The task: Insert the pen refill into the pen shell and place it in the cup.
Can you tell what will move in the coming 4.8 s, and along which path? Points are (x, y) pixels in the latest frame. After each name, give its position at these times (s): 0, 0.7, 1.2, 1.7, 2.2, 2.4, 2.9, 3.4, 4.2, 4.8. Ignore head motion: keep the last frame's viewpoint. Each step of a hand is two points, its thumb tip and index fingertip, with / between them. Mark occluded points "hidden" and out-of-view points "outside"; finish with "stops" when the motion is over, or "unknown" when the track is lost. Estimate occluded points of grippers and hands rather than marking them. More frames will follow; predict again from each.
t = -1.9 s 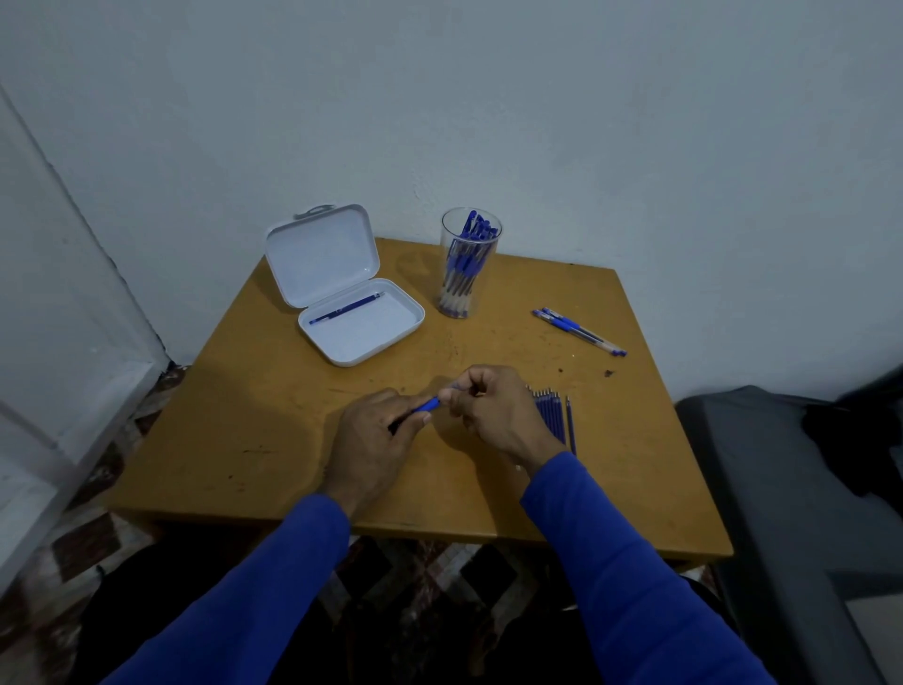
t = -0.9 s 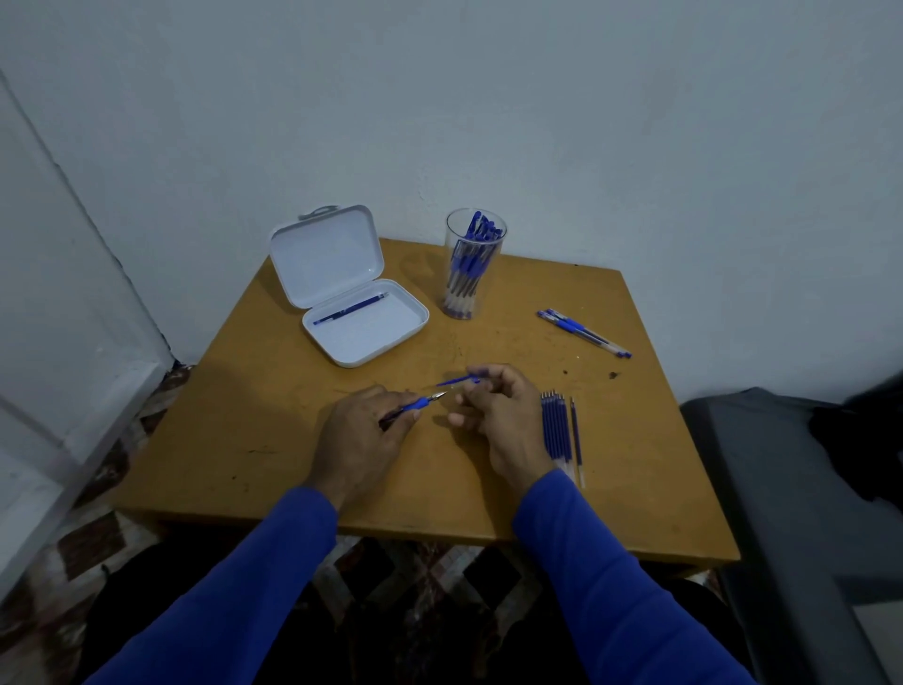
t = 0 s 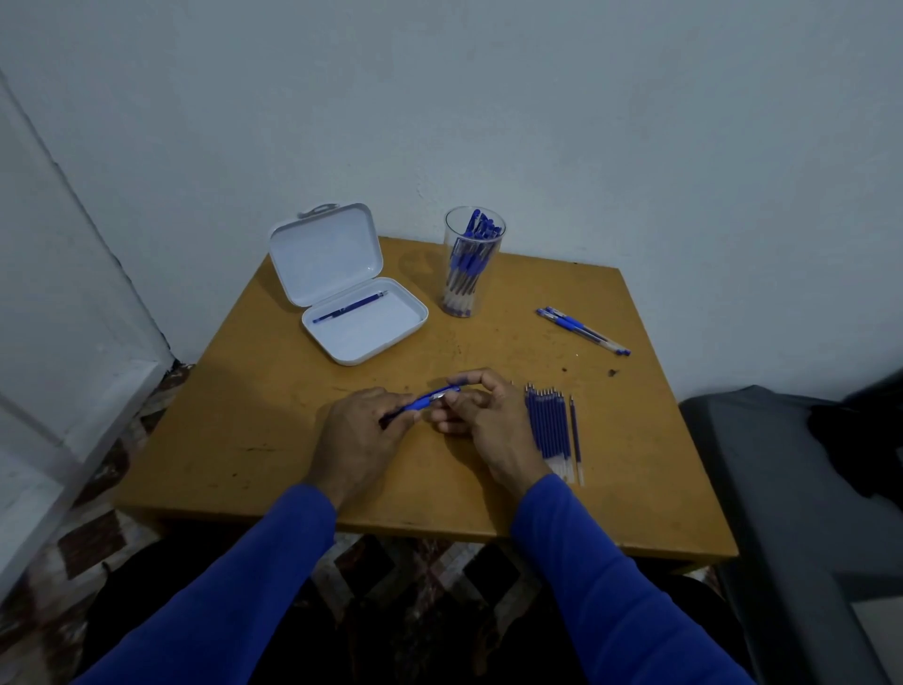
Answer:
clear pen with blue grip: (402, 410) (405, 411) (407, 410) (452, 357) (503, 208) (501, 178) (470, 253) hidden hidden hidden
clear and blue pen cap: (447, 388) (444, 395) (444, 391) (477, 327) (535, 163) (529, 135) (480, 215) hidden hidden hidden
left hand: (415, 411)/(416, 392) (410, 413)/(409, 397) (411, 412)/(410, 397) (435, 391)/(438, 370) (481, 345)/(482, 319) (483, 343)/(480, 326) stops
right hand: (454, 391)/(451, 378) (449, 397)/(448, 391) (446, 395)/(447, 391) (471, 331)/(478, 313) (534, 175)/(538, 149) (531, 151)/(534, 124) (485, 212)/(477, 205) (548, 260)/(540, 255) (572, 330)/(566, 316) (567, 330)/(566, 319)

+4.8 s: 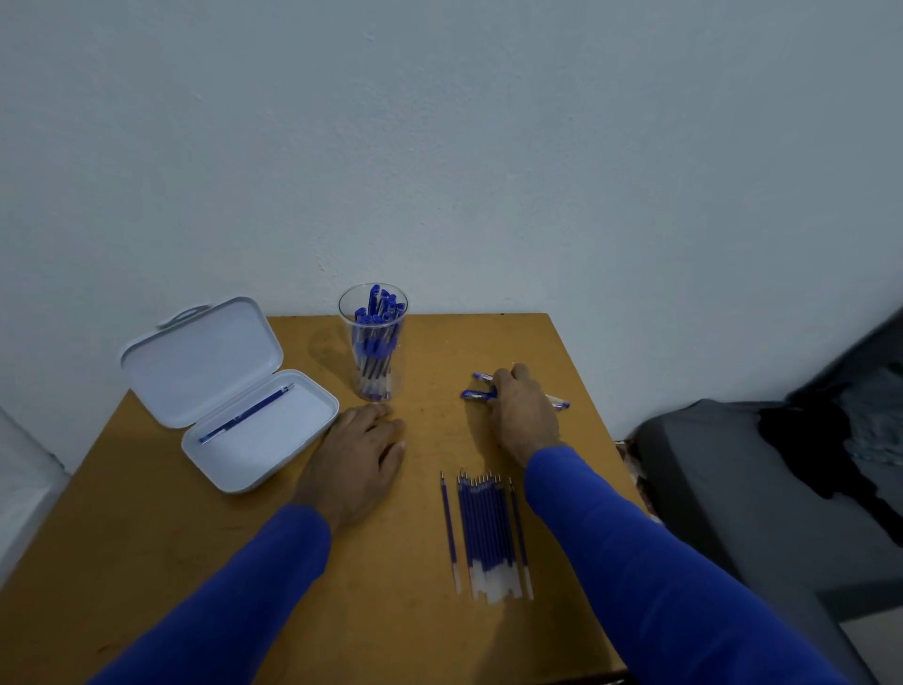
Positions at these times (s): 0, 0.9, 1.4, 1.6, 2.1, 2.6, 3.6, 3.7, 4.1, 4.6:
clear pen with blue grip: (508, 401) (477, 400) (324, 516) (302, 527) (315, 540) (314, 546) (311, 545) (311, 545) (315, 556) (314, 556)
clear and blue pen cap: (476, 394) (443, 387) (337, 455) (336, 479) (346, 509) (350, 512) (374, 498) (375, 501) (367, 521) hidden
small metal pen tip: hidden hidden hidden hidden hidden hidden (343, 518) (344, 517) (357, 532) (352, 537)
left hand: (401, 439)/(400, 417) (392, 459)/(393, 436) (303, 510)/(327, 515) (306, 538)/(309, 509) (323, 540)/(325, 515) (320, 537)/(327, 551) (322, 538)/(330, 544) (323, 537)/(330, 540) (333, 559)/(337, 534) (336, 561)/(336, 533)
right hand: (498, 396)/(496, 383) (464, 398)/(458, 381) (324, 482)/(332, 442) (317, 480)/(328, 480) (329, 517)/(333, 510) (338, 517)/(337, 514) (370, 490)/(366, 490) (373, 491)/(375, 487) (364, 507)/(366, 494) (346, 516)/(364, 548)

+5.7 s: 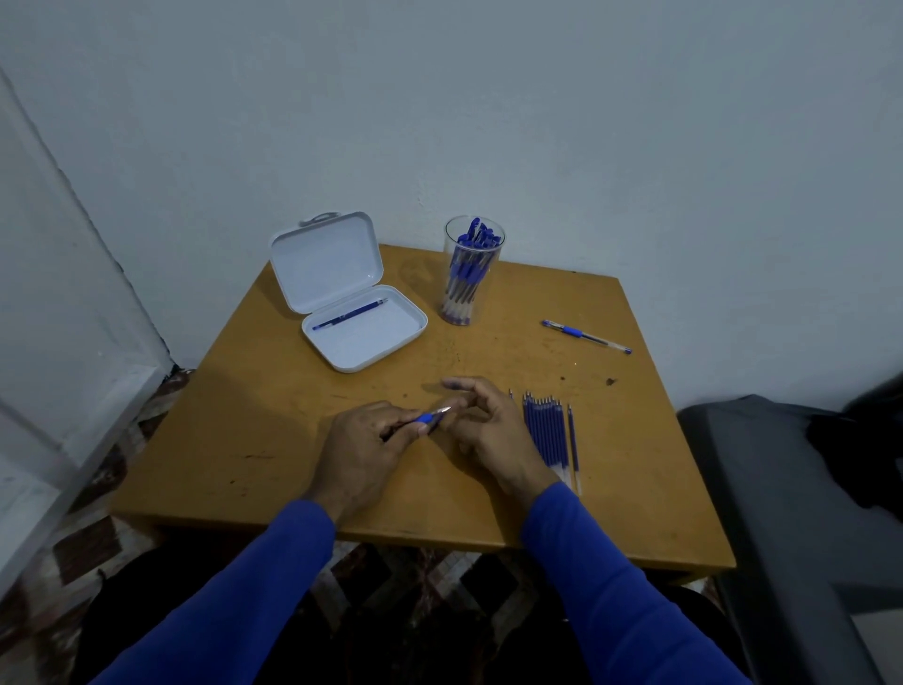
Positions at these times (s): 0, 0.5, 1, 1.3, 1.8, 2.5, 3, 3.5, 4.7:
clear pen with blue grip: (409, 424) (407, 426) (406, 424) (405, 422) (406, 422) (397, 413) (397, 414) (396, 414) (419, 403)
small metal pen tip: (443, 410) (441, 411) (466, 396) (453, 404) hidden hidden hidden (454, 414) (454, 414)
blue pen refill: hidden hidden (444, 405) (445, 404) (446, 404) (432, 393) (450, 384) (473, 384) (522, 424)
left hand: (423, 424)/(427, 408) (423, 424)/(427, 411) (423, 423)/(425, 409) (421, 421)/(423, 407) (421, 422)/(423, 407) (413, 411)/(418, 401) (413, 412)/(419, 403) (413, 409)/(412, 398) (436, 397)/(437, 389)
right hand: (444, 415)/(442, 389) (439, 399)/(441, 409) (473, 392)/(462, 389) (461, 398)/(451, 393) (456, 405)/(457, 389) (447, 384)/(445, 382) (466, 369)/(460, 367) (474, 367)/(479, 355) (522, 417)/(522, 408)

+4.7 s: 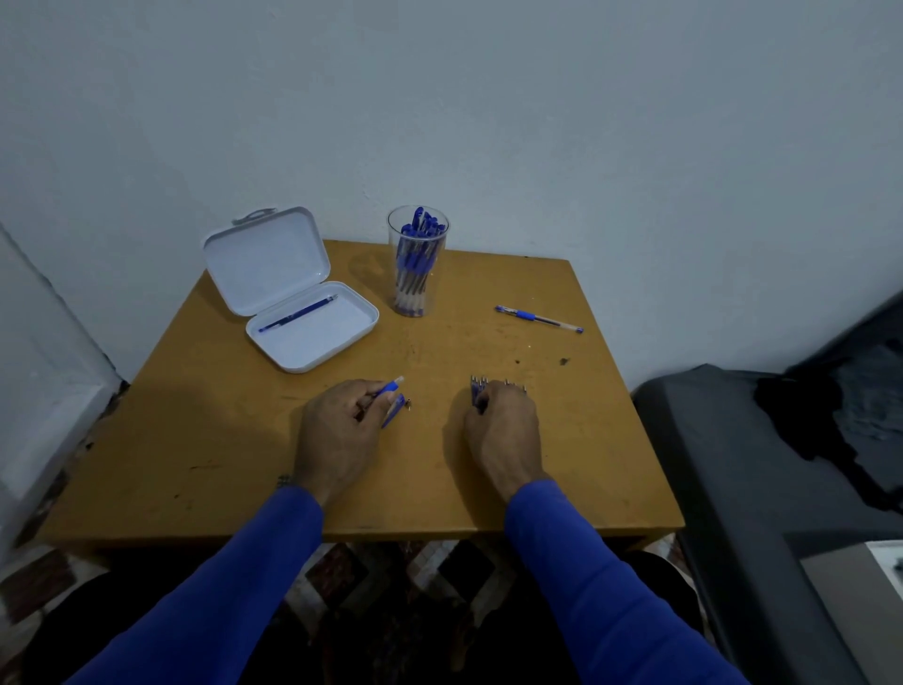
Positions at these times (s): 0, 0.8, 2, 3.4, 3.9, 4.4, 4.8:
clear pen with blue grip: (371, 397) (372, 396) (214, 361) (260, 383) (349, 404) (357, 407) (365, 406)
blue pen refill: (299, 314) (299, 314) (298, 314) (339, 331) (423, 343) (428, 349) (429, 356)
left hand: (388, 390)/(389, 382) (387, 389)/(389, 381) (232, 347)/(235, 346) (280, 372)/(281, 369) (368, 399)/(370, 393) (377, 402)/(381, 390) (385, 401)/(391, 391)
right hand: (478, 403)/(478, 394) (474, 398)/(474, 391) (301, 333)/(289, 316) (336, 342)/(335, 355) (413, 344)/(414, 352) (420, 349)/(420, 356) (419, 359)/(420, 368)

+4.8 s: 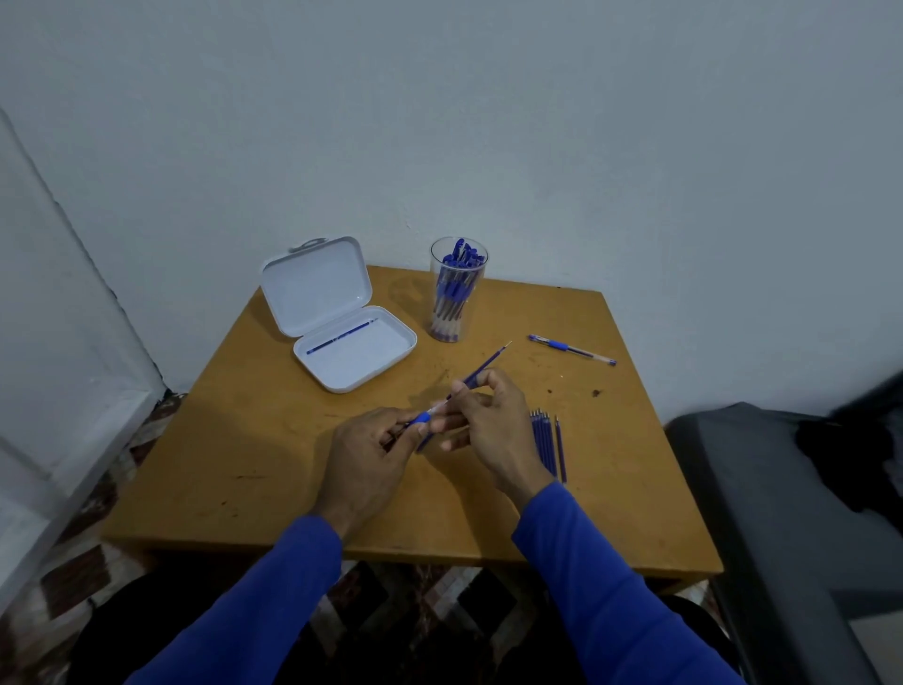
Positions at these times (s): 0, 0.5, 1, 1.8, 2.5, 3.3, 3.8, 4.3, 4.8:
clear pen with blue grip: (404, 427) (405, 429) (399, 427) (404, 439) (403, 445) (404, 445) (402, 442) (404, 446) (394, 432)
small metal pen tip: (443, 428) (443, 428) (443, 428) (455, 420) (441, 428) (439, 429) (438, 426) (437, 432) (426, 413)
blue pen refill: (467, 381) (433, 414) (429, 411) (435, 426) hidden hidden hidden hidden hidden
left hand: (423, 423)/(429, 414) (425, 425)/(430, 417) (417, 423)/(420, 414) (420, 439)/(423, 426) (422, 442)/(424, 426) (422, 443)/(424, 425) (421, 440)/(425, 424) (424, 446)/(424, 431) (408, 430)/(408, 419)
right hand: (457, 384)/(457, 393) (438, 400)/(438, 411) (460, 403)/(453, 408) (460, 417)/(453, 413) (447, 410)/(444, 438) (444, 421)/(440, 438) (442, 424)/(438, 432) (441, 427)/(437, 432) (443, 411)/(444, 403)

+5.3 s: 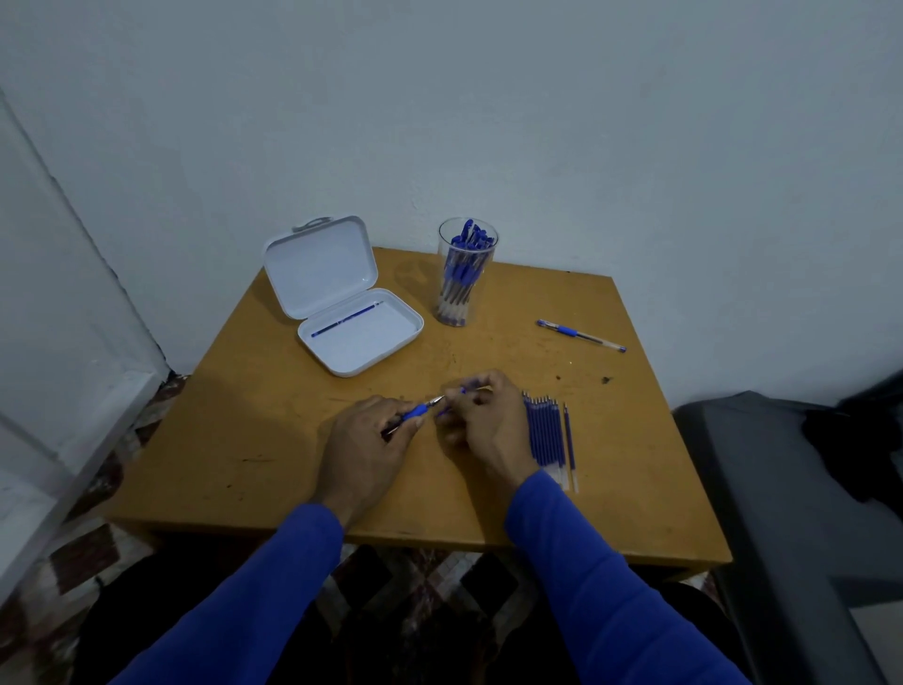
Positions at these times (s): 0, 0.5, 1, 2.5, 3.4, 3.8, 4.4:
clear pen with blue grip: (402, 418) (402, 419) (409, 423) (485, 265) (462, 265) (461, 269) hidden
clear and blue pen cap: (467, 388) (460, 396) (457, 397) (524, 224) (472, 224) (468, 233) hidden
left hand: (417, 416)/(416, 405) (419, 418)/(419, 408) (417, 425)/(427, 405) (459, 381)/(455, 355) (475, 369)/(473, 348) (475, 369)/(474, 349) (511, 364)/(511, 344)
right hand: (456, 387)/(462, 383) (462, 380)/(472, 375) (450, 396)/(457, 392) (514, 226)/(521, 211) (472, 223)/(469, 218) (478, 225)/(468, 226) (592, 338)/(581, 318)

